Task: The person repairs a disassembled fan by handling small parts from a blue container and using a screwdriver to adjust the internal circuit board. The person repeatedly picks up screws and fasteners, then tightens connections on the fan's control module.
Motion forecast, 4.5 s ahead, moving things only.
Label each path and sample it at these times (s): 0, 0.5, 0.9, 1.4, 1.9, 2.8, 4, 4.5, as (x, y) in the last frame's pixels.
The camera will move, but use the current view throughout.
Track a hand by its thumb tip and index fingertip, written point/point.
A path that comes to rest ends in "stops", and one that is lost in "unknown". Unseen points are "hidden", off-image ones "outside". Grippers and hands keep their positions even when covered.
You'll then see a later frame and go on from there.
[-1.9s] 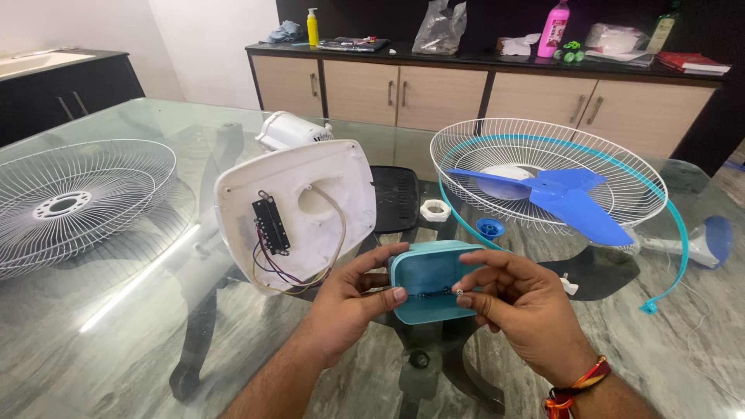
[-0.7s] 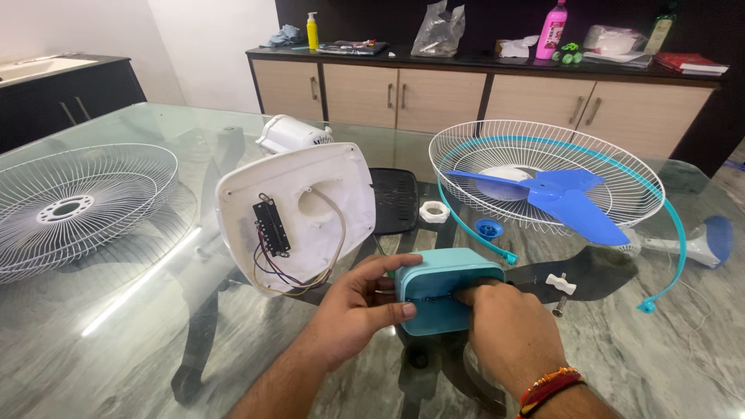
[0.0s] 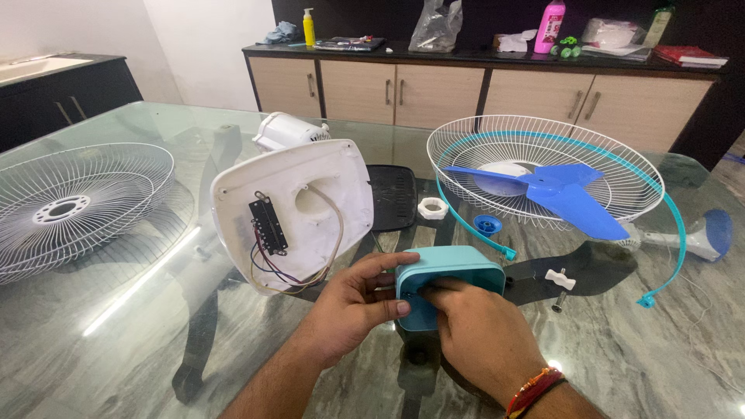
right hand: (442, 314)/(424, 296) (445, 311)/(429, 282) (445, 308)/(432, 286) (476, 296)/(465, 276) (482, 318)/(475, 297) (461, 317)/(453, 286) (442, 314)/(434, 285) (454, 315)/(462, 308)

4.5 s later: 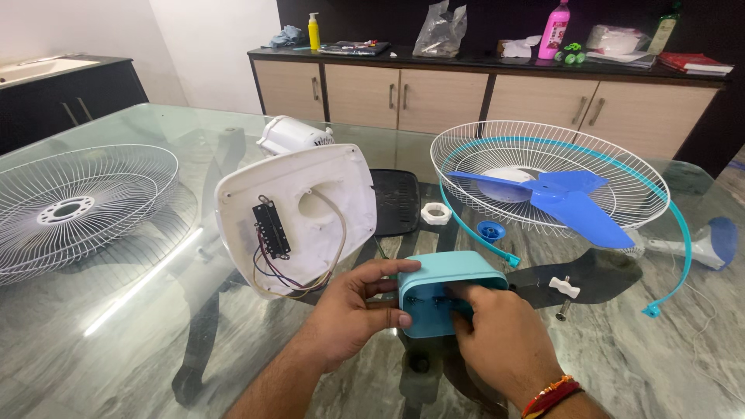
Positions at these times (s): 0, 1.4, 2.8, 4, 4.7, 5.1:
teal plastic container: (449, 292) (439, 265) (500, 252) stops
white fan base with motor and switch module: (298, 216) (298, 216) (298, 216) (235, 205) (296, 205) (296, 201)
small metal screw: hidden hidden hidden hidden (296, 232) (278, 223)
left hand: (408, 325)/(418, 267) (396, 276)/(388, 256) (378, 270)/(355, 253) (180, 234)/(193, 233) (263, 238)/(257, 224) (269, 228)/(249, 193)
right hand: (458, 319)/(465, 312) (518, 271)/(502, 266) (536, 242)/(529, 231) (378, 272)/(376, 273) (299, 238)/(298, 234) (287, 230)/(282, 225)

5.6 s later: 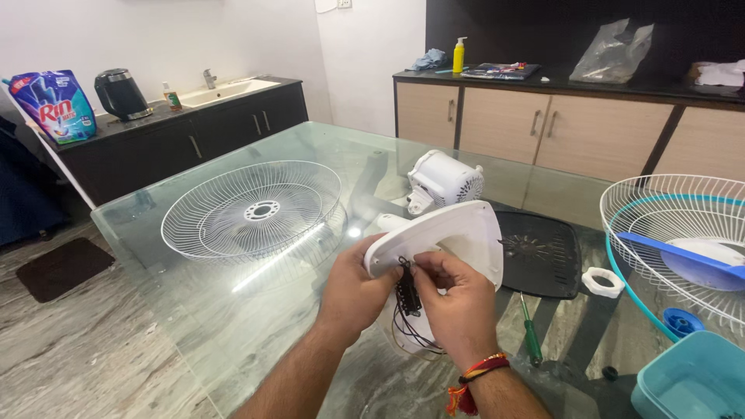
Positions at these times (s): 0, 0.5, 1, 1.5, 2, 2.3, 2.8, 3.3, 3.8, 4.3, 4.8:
white fan base with motor and switch module: (434, 250) (433, 251) (432, 252) (430, 252) (428, 252) (428, 249) (433, 249) (438, 261) (445, 277) (442, 273) (434, 259)
green-handled screwdriver: (530, 333) (530, 333) (530, 333) (530, 333) (530, 333) (530, 333) (530, 333) (532, 345) (533, 355) (511, 345) (452, 300)
left hand: (399, 273)/(398, 242) (392, 261)/(397, 244) (392, 255)/(397, 251) (391, 255)/(396, 252) (392, 254)/(393, 249) (390, 253)/(393, 248) (394, 252)/(395, 248) (402, 257)/(398, 245) (416, 275)/(407, 253) (415, 272)/(406, 249) (400, 255)/(400, 248)
right hand: (416, 271)/(416, 261) (410, 274)/(409, 262) (412, 273)/(409, 263) (407, 272)/(418, 240) (402, 271)/(413, 236) (399, 270)/(406, 246) (399, 266)/(401, 262) (472, 284)/(477, 277) (525, 353)/(524, 338) (498, 343)/(497, 322) (441, 297)/(443, 281)

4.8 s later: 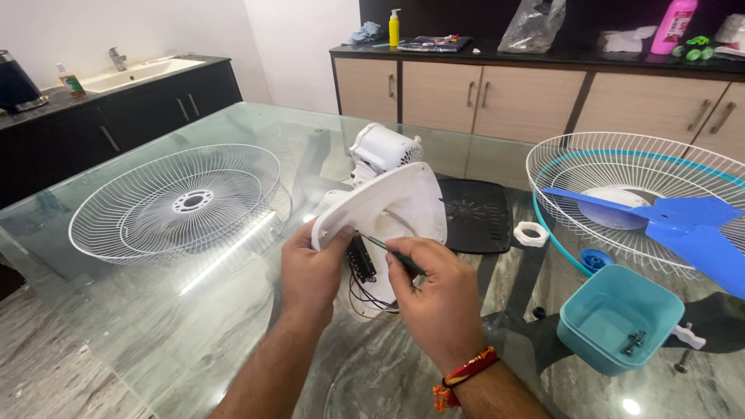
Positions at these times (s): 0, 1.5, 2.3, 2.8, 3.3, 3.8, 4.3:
green-handled screwdriver: (398, 257) (388, 248) (384, 247) (379, 247) (385, 243) (380, 246) (393, 241)
right hand: (390, 258)/(391, 244) (389, 255)/(386, 241) (387, 263)/(381, 248) (383, 259)/(380, 248) (381, 251)/(389, 243) (375, 251)/(390, 243) (376, 237)/(393, 243)

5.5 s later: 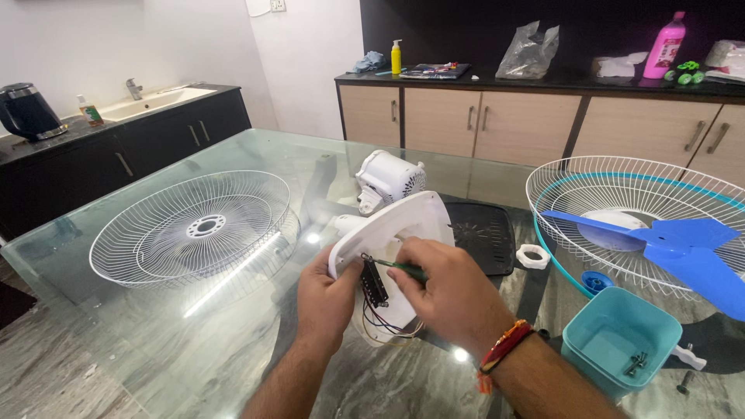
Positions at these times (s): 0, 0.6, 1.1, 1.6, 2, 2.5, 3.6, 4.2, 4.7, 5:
green-handled screwdriver: (406, 269) (406, 263) (411, 266) (505, 316) (510, 332) (419, 288) (381, 272) (385, 269) (388, 273) (382, 267)
right hand: (393, 274)/(404, 268) (389, 258)/(407, 268) (403, 267)/(412, 272) (489, 309)/(496, 314) (494, 329)/(502, 328) (420, 295)/(419, 277) (374, 269)/(393, 284) (382, 263)/(391, 283) (383, 276)/(394, 282) (381, 264)/(387, 285)

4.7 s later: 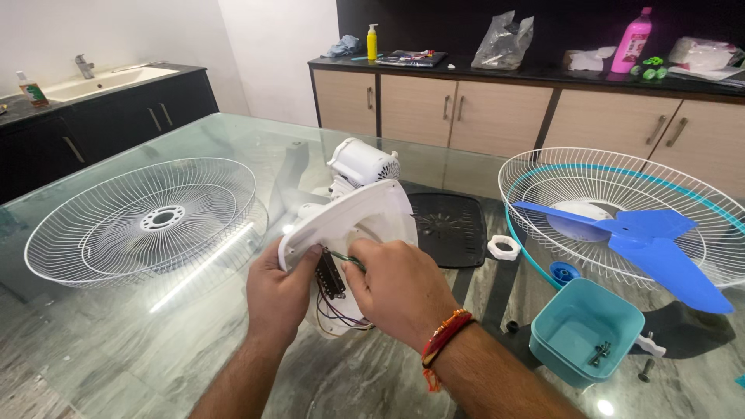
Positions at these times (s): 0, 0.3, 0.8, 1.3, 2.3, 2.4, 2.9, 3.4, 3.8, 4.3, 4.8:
teal plastic container: (585, 331) (585, 331) (585, 331) (585, 331) (585, 331) (585, 331) (585, 331) (573, 330) (566, 323) (570, 330) (573, 331)
white fan base with motor and switch module: (350, 235) (350, 236) (348, 237) (347, 236) (360, 242) (365, 246) stops
green-handled screwdriver: (354, 262) (348, 257) (347, 257) (342, 254) (443, 289) (459, 306) (439, 312) stops
left hand: (317, 247)/(317, 239) (317, 247)/(318, 239) (315, 250)/(316, 239) (316, 250)/(314, 240) (315, 259)/(281, 217) (336, 266)/(299, 221) (572, 385)/(503, 289) (549, 386)/(537, 295) (532, 378)/(530, 286) (526, 377)/(535, 296) (527, 382)/(541, 306)
right hand: (348, 265)/(361, 271) (348, 253)/(354, 274) (344, 257)/(354, 269) (343, 257)/(354, 258) (447, 296)/(444, 288) (468, 313)/(463, 289) (612, 306)/(615, 287) (611, 352)/(619, 333) (615, 347)/(624, 332) (593, 353)/(597, 338) (531, 359)/(509, 349)

